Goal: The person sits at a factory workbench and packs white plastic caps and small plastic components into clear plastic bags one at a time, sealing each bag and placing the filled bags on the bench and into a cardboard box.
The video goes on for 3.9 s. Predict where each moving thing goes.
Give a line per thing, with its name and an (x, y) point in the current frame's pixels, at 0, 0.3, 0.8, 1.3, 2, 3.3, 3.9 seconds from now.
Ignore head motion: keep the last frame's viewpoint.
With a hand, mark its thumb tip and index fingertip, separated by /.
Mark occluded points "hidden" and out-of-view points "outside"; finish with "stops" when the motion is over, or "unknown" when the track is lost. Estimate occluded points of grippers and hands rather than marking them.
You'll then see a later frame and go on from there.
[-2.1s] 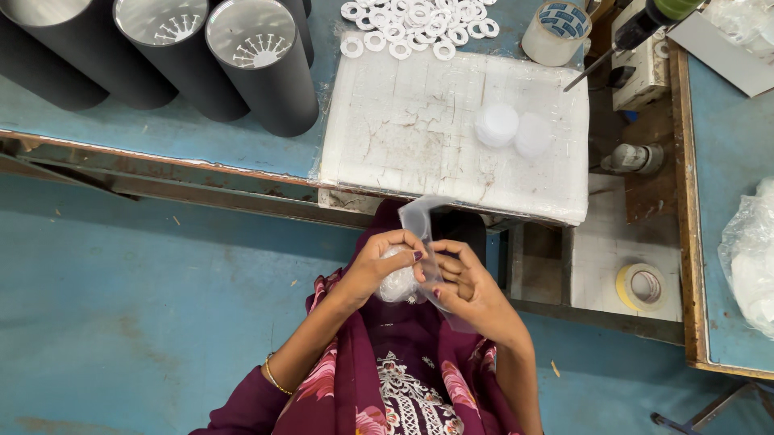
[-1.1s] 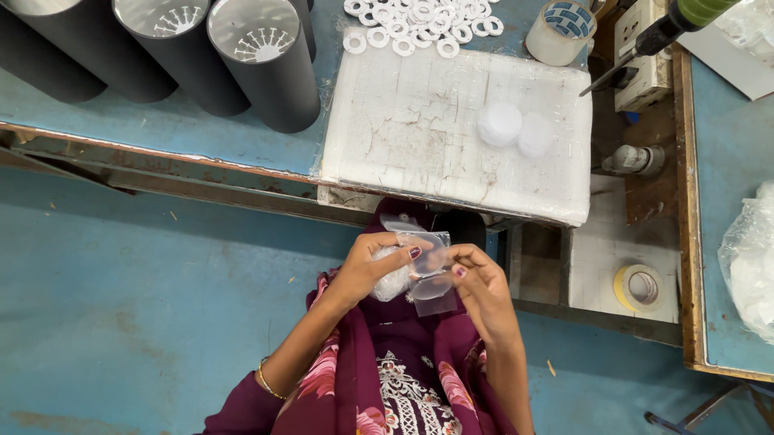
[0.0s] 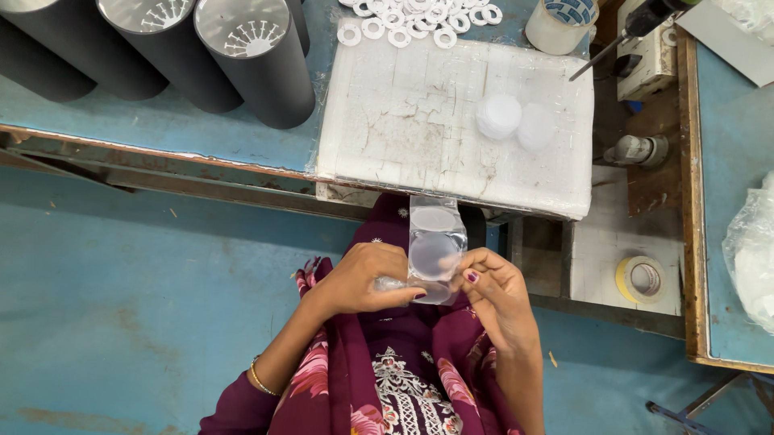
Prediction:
crumpled wad of clear plastic: (387, 285) (390, 288) (378, 253) (413, 287) (403, 272) (405, 279) (393, 274)
clear plastic sleeve: (434, 251) (438, 261) (448, 250) (459, 262) (451, 261) (455, 267) (426, 260)
left hand: (418, 296)/(415, 284) (420, 299)/(412, 289) (410, 242)/(404, 227) (435, 271)/(442, 249) (425, 263)/(423, 257) (426, 265)/(427, 254) (411, 261)/(412, 260)
right hand: (471, 273)/(462, 268) (473, 271)/(464, 262) (478, 259)/(473, 253) (450, 263)/(447, 261) (433, 264)/(431, 261) (437, 268)/(436, 261) (445, 265)/(442, 268)

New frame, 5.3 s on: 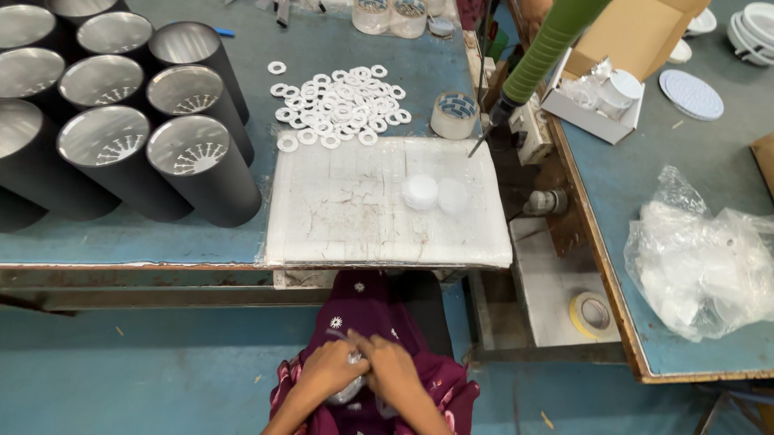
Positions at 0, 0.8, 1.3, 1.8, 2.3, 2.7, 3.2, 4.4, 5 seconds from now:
crumpled wad of clear plastic: (348, 382) (332, 370) (343, 357) (347, 365) (344, 368) (356, 347) (347, 350) (327, 342) (330, 365)
clear plastic sleeve: (365, 366) (379, 356) (380, 331) (382, 338) (387, 347) (391, 341) (393, 326) (342, 300) (358, 312)
small stack of translucent discs: hidden hidden hidden hidden hidden hidden hidden (436, 294) (390, 336)
left hand: (365, 363)/(355, 361) (351, 354)/(354, 357) (359, 344)/(361, 347) (363, 353)/(363, 357) (362, 353)/(361, 356) (381, 337)/(377, 325) (357, 324)/(366, 322) (319, 308)/(329, 308) (329, 320)/(334, 334)
right hand: (371, 361)/(354, 330) (380, 348)/(372, 350) (388, 320)/(395, 322) (384, 323)/(382, 311) (399, 322)/(394, 325) (397, 323)/(395, 321) (423, 312)/(418, 311) (434, 299)/(424, 283) (392, 329)/(382, 311)

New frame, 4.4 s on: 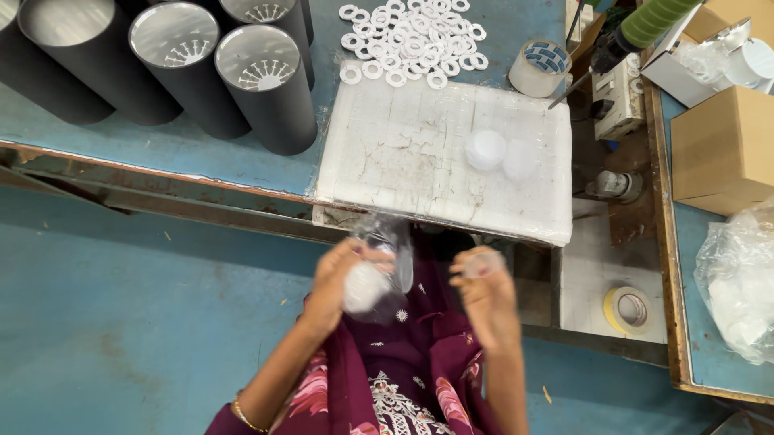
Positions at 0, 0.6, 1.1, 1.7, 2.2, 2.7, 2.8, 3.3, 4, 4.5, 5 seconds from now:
crumpled wad of clear plastic: (365, 288) (368, 310) (358, 292) (366, 307) (361, 297) (358, 283) (356, 271) (401, 310) (392, 296) (331, 310) (374, 272)
clear plastic sleeve: (386, 251) (400, 265) (404, 256) (411, 272) (404, 259) (404, 271) (417, 261) (423, 248) (423, 238) (375, 310) (405, 276)
small stack of translucent discs: (481, 263) (427, 294) (455, 263) (472, 290) (428, 289) (429, 299) (434, 292) hidden hidden hidden hidden
left hand: (363, 254)/(372, 256) (373, 268)/(375, 282) (360, 253)/(360, 267) (366, 264)/(369, 281) (360, 254)/(371, 271) (360, 242)/(367, 253) (355, 231)/(364, 239) (423, 285)/(425, 284) (406, 266)/(405, 269) (344, 291)/(355, 278) (372, 265)/(383, 256)
right hand: (479, 269)/(471, 251) (431, 288)/(423, 269) (468, 260)/(458, 264) (489, 270)/(473, 261) (430, 277)/(421, 280) (425, 279)/(421, 288) (439, 273)/(431, 279) (441, 267)/(435, 279) (428, 270)/(431, 280) (425, 303)/(424, 310) (436, 295)/(430, 288)

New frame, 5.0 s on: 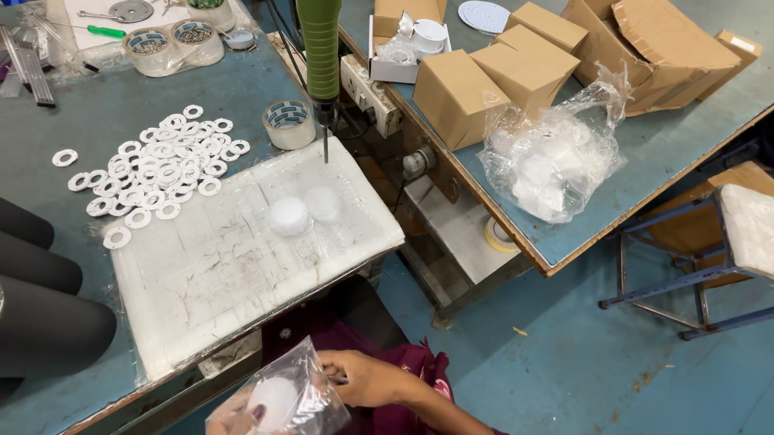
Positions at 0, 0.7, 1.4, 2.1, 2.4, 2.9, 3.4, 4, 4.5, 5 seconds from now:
crumpled wad of clear plastic: (273, 402) (258, 415) (269, 407) (270, 413) (320, 400) (284, 420) (302, 390) (304, 387) (293, 406) (296, 387)
clear plastic sleeve: (294, 389) (297, 339) (286, 313) (317, 330) (314, 337) (322, 344) (319, 313) (295, 324) (279, 326) (288, 318)
left hand: (265, 399)/(273, 379) (250, 373)/(262, 372) (291, 374)/(237, 329) (279, 364)/(281, 377) (317, 357)/(323, 363) (291, 375)/(308, 383) (293, 339)/(298, 366) (295, 347)/(296, 363) (281, 361)/(289, 380) (289, 344)/(293, 359)
right hand: (317, 395)/(311, 390) (324, 338)/(319, 343) (309, 327)/(312, 335) (328, 322)/(325, 332) (327, 337)/(330, 345) (340, 343)/(344, 350) (341, 331)/(342, 343) (320, 334)/(334, 343) (321, 341)/(328, 353) (322, 342)/(332, 352)

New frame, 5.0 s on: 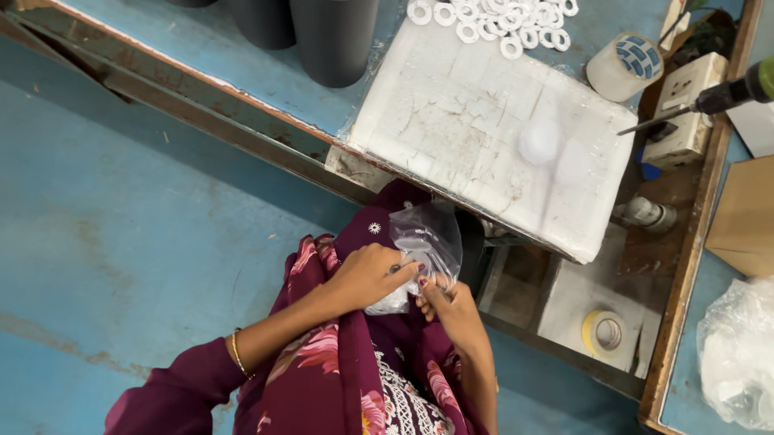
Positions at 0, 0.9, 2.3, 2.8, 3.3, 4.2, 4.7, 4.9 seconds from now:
crumpled wad of clear plastic: (387, 297) (389, 316) (406, 305) (405, 292) (391, 317) (340, 287) (369, 349) (382, 378)
clear plastic sleeve: (426, 244) (394, 269) (437, 235) (402, 257) (421, 283) (348, 227) (371, 300) (394, 349)
small stack of translucent discs: hidden hidden hidden hidden (460, 277) (386, 267) (416, 305) (410, 309)
left hand: (415, 269)/(401, 275) (418, 276)/(412, 296) (430, 279)/(417, 282) (421, 262)/(422, 270) (422, 298)/(409, 297) (361, 288)/(362, 288) unknown
right hand: (424, 285)/(421, 298) (428, 289)/(428, 286) (426, 297)/(435, 285) (450, 285)/(450, 272) (458, 282)/(446, 271) (361, 265)/(371, 253) (422, 337)/(411, 326) (432, 359)/(414, 346)

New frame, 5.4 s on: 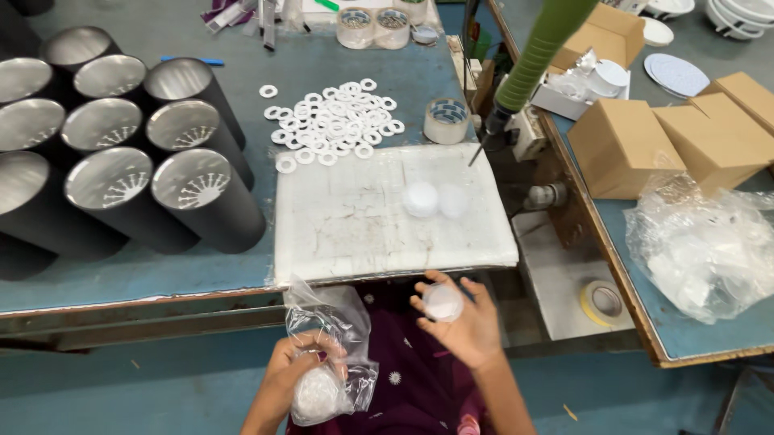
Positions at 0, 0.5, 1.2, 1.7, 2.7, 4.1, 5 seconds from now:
crumpled wad of clear plastic: (317, 394) (320, 405) (347, 362) (481, 331) (487, 371) (468, 401) (451, 378)
clear plastic sleeve: (330, 338) (337, 342) (317, 318) (434, 326) (488, 367) (471, 398) (454, 376)
small stack of translucent discs: (443, 302) (344, 199) (375, 200) stops
left hand: (325, 360)/(338, 357) (327, 380)/(338, 368) (320, 310)/(325, 302) (430, 377)/(386, 298) (490, 351)/(480, 322) (470, 382)/(478, 381) (464, 345)/(466, 352)
right hand: (459, 280)/(430, 279) (307, 203)/(317, 183) (332, 396)/(322, 313) (495, 329)/(465, 304) (490, 339)/(474, 343) (767, 262)/outside outside

